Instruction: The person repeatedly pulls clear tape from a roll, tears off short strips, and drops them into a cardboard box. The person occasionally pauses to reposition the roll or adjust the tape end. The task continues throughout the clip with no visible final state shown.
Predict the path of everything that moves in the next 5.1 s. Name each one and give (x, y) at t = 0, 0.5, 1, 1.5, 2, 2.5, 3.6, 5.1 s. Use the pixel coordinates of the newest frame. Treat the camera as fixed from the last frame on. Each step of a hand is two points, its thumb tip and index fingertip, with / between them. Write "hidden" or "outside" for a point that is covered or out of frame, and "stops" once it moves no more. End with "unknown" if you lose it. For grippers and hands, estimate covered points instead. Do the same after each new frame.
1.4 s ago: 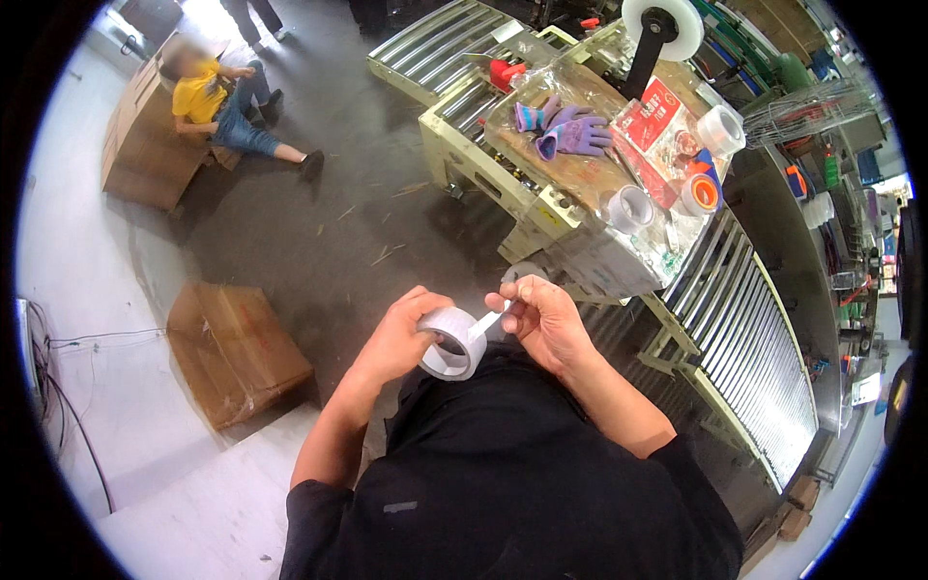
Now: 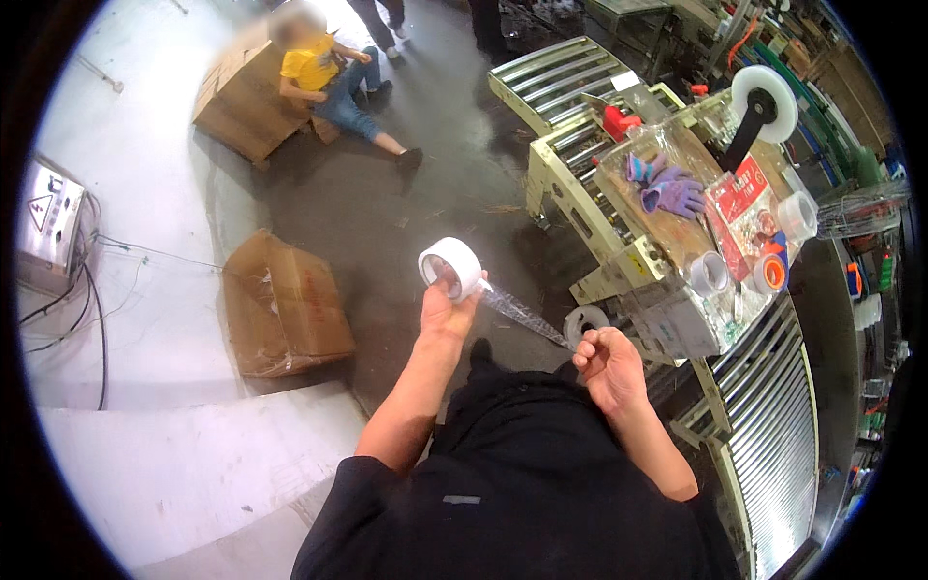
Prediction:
white roll of clear tape: (450, 270) (521, 340) (501, 308) (420, 253) (436, 253) (496, 283) (547, 322) (636, 329)
small metal cutter blade: (734, 302) (734, 302) (734, 302) (734, 302) (734, 302) hidden hidden (689, 354)
strip of clear tape: (525, 316) (560, 347) (583, 319) (569, 315) (645, 343) (654, 361) (603, 330) hidden
left hand: (444, 272)/(449, 260) (516, 328)/(520, 300) (498, 288)/(488, 282) (414, 240)/(412, 233) (426, 235)/(425, 237) (497, 251)/(500, 253) (572, 303)/(579, 290) (601, 308)/(611, 279)
right hand: (601, 333)/(601, 335) (594, 315)/(593, 318) (674, 319)/(677, 321) (693, 330)/(695, 334) (692, 325)/(692, 329) (697, 321)/(697, 321) (689, 321)/(689, 310) (648, 356)/(663, 337)

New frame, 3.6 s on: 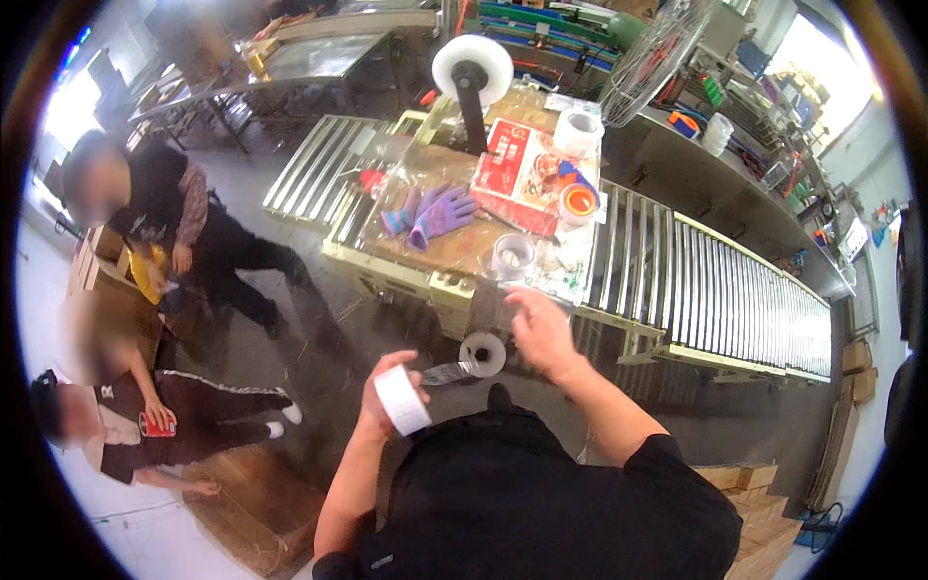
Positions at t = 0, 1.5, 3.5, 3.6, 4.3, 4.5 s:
white roll of clear tape: (402, 400) (467, 359) (402, 511) (402, 512) (353, 499) (363, 503)
small metal cutter blade: hidden (515, 353) hidden hidden (358, 521) (395, 525)
strip of clear tape: (452, 373) hidden (285, 547) (282, 548) hidden hidden
left hand: (408, 373)/(410, 356) (433, 361)/(422, 333) (299, 544)/(294, 542) (295, 545)/(291, 543) (362, 510)/(366, 496) (371, 516)/(374, 509)
right hand: (520, 310)/(514, 300) (482, 380)/(493, 349) (396, 512)/(400, 503) (396, 513)/(400, 503) (356, 522)/(360, 512) (405, 528)/(406, 521)

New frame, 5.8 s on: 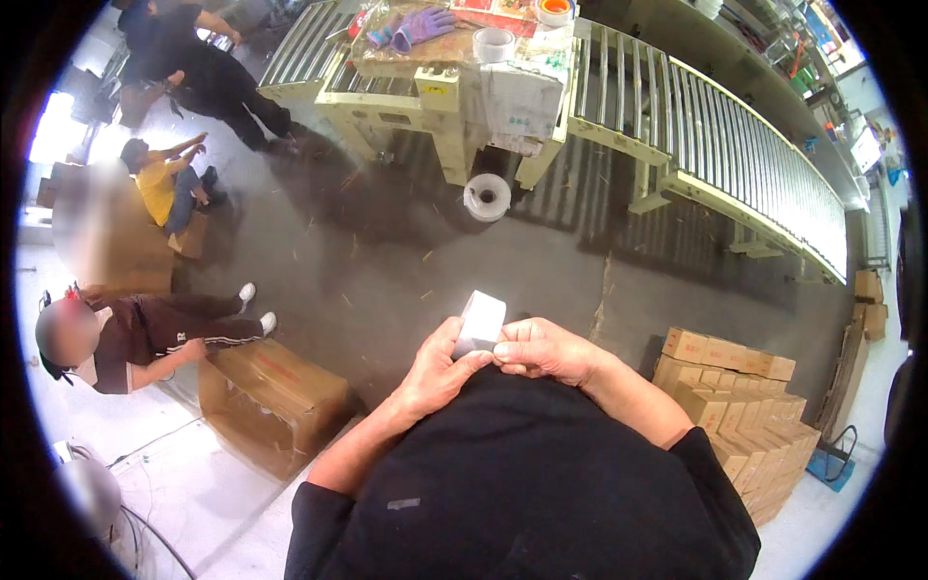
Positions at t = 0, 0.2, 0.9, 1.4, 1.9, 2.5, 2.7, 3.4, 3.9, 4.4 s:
white roll of clear tape: (480, 325) (476, 333) (476, 338) (466, 342) (458, 348) (449, 350) (451, 342) (471, 222) (483, 198) (485, 204)
small metal cutter blade: (487, 345) (479, 352) (478, 357) (456, 369) (446, 373) (431, 371) (454, 372) (522, 56) (541, 41) (541, 41)
left hand: (488, 354)/(479, 337) (487, 361)/(475, 348) (487, 363)/(476, 354) (477, 375)/(470, 347) (474, 377)/(459, 364) (464, 379)/(448, 364) (467, 372)/(447, 351) (479, 236)/(471, 233) (491, 209)/(488, 203) (491, 209)/(493, 210)
right hand: (498, 352)/(502, 363) (494, 357)/(498, 370) (494, 361)/(501, 375) (480, 369)/(489, 381) (473, 375)/(480, 389) (461, 374)/(469, 390) (487, 364)/(497, 375) (527, 82)/(523, 64) (512, 194)/(504, 181) (509, 193)/(510, 191)

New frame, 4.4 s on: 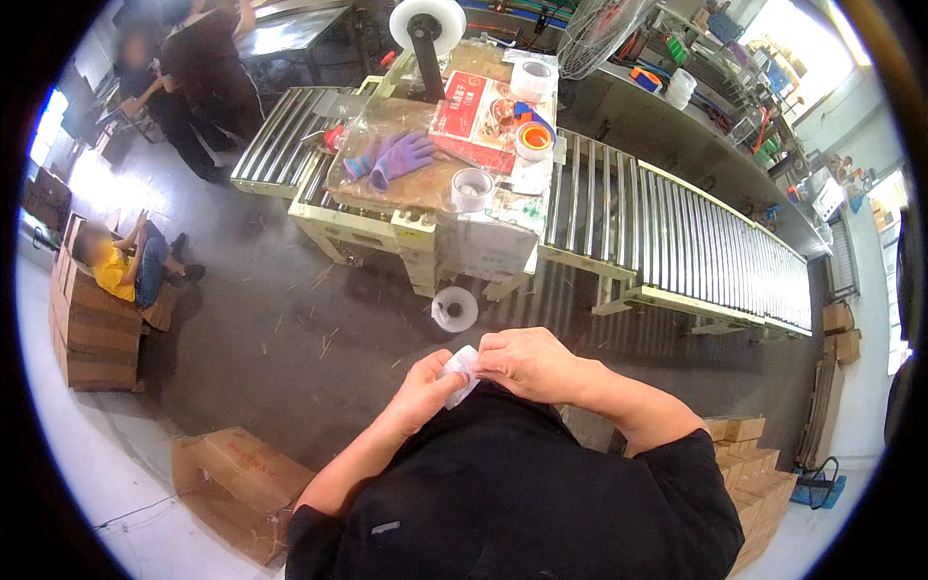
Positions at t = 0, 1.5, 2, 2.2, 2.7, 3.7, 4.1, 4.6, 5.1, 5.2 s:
white roll of clear tape: (461, 376) (469, 379) (459, 373) (459, 379) (431, 370) (340, 336) (319, 328) (306, 315) (342, 298) (344, 309)
left hand: (466, 375)/(467, 372) (478, 398)/(467, 377) (442, 381)/(444, 347) (440, 373)/(450, 346) (411, 371)/(423, 344) (331, 339)/(325, 325) (312, 335)/(311, 320) (306, 320)/(303, 307) (325, 300)/(327, 279) (331, 308)/(320, 287)
right hand: (484, 375)/(485, 371) (484, 355)/(490, 358) (472, 326)/(473, 341) (462, 326)/(464, 337) (492, 300)/(492, 308) (489, 315)/(491, 321) (486, 326)/(488, 333) (507, 313)/(504, 316) (372, 333)/(371, 323) (381, 339)/(379, 325)

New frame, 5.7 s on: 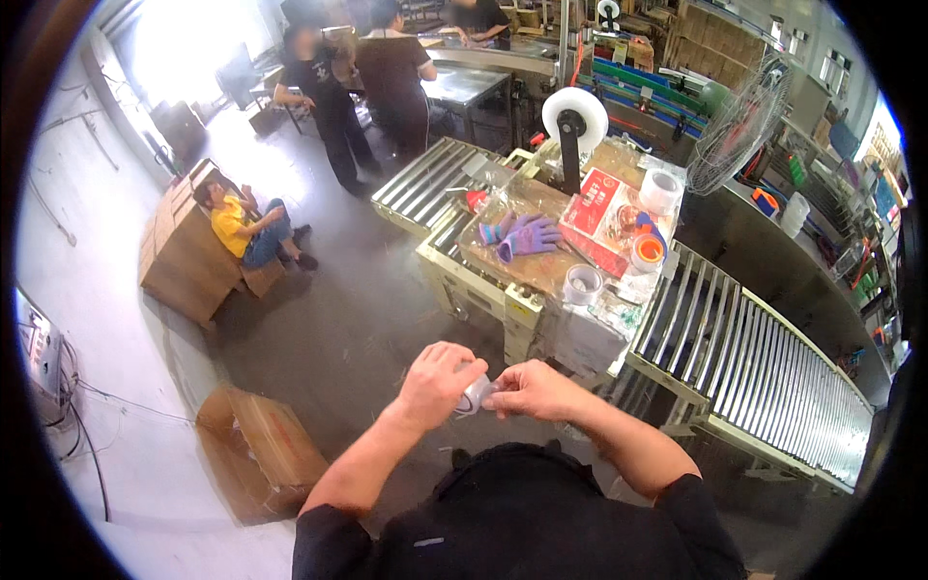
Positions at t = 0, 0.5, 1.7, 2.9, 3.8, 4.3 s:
white roll of clear tape: (471, 393) (465, 384) (401, 350) (449, 323) (437, 395) (401, 365)
left hand: (467, 381)/(480, 367) (450, 364)/(461, 350) (396, 347)/(404, 340) (437, 317)/(452, 309) (433, 372)/(439, 363) (385, 340)/(390, 335)
right hand: (488, 405)/(497, 405) (516, 396)/(521, 411) (536, 407)/(547, 429) (469, 371)/(471, 343) (512, 400)/(520, 422) (535, 400)/(541, 420)

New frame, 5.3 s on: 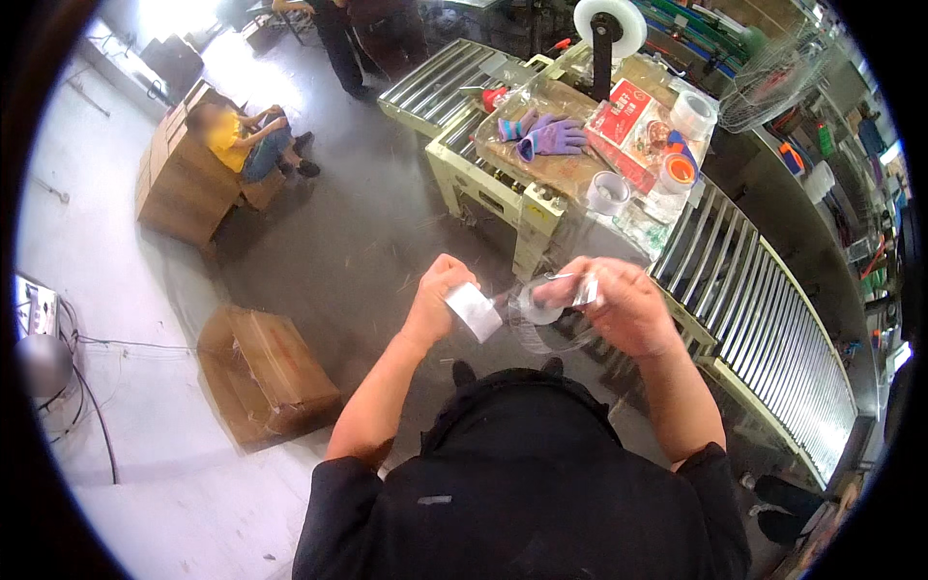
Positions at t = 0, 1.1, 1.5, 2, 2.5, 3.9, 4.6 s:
white roll of clear tape: (473, 312) (406, 305) (382, 288) (375, 280) (337, 255) (487, 309) (390, 253)
left hand: (467, 289)/(469, 283) (404, 282)/(401, 282) (371, 263)/(378, 264) (359, 258)/(369, 260) (334, 249)/(344, 242) (482, 290)/(494, 272) (366, 234)/(370, 227)
right hand: (608, 273)/(598, 308) (610, 317)/(602, 338) (607, 318)/(606, 339) (604, 320)/(603, 340) (600, 310)/(590, 328) (519, 311)/(519, 326) (584, 312)/(587, 325)

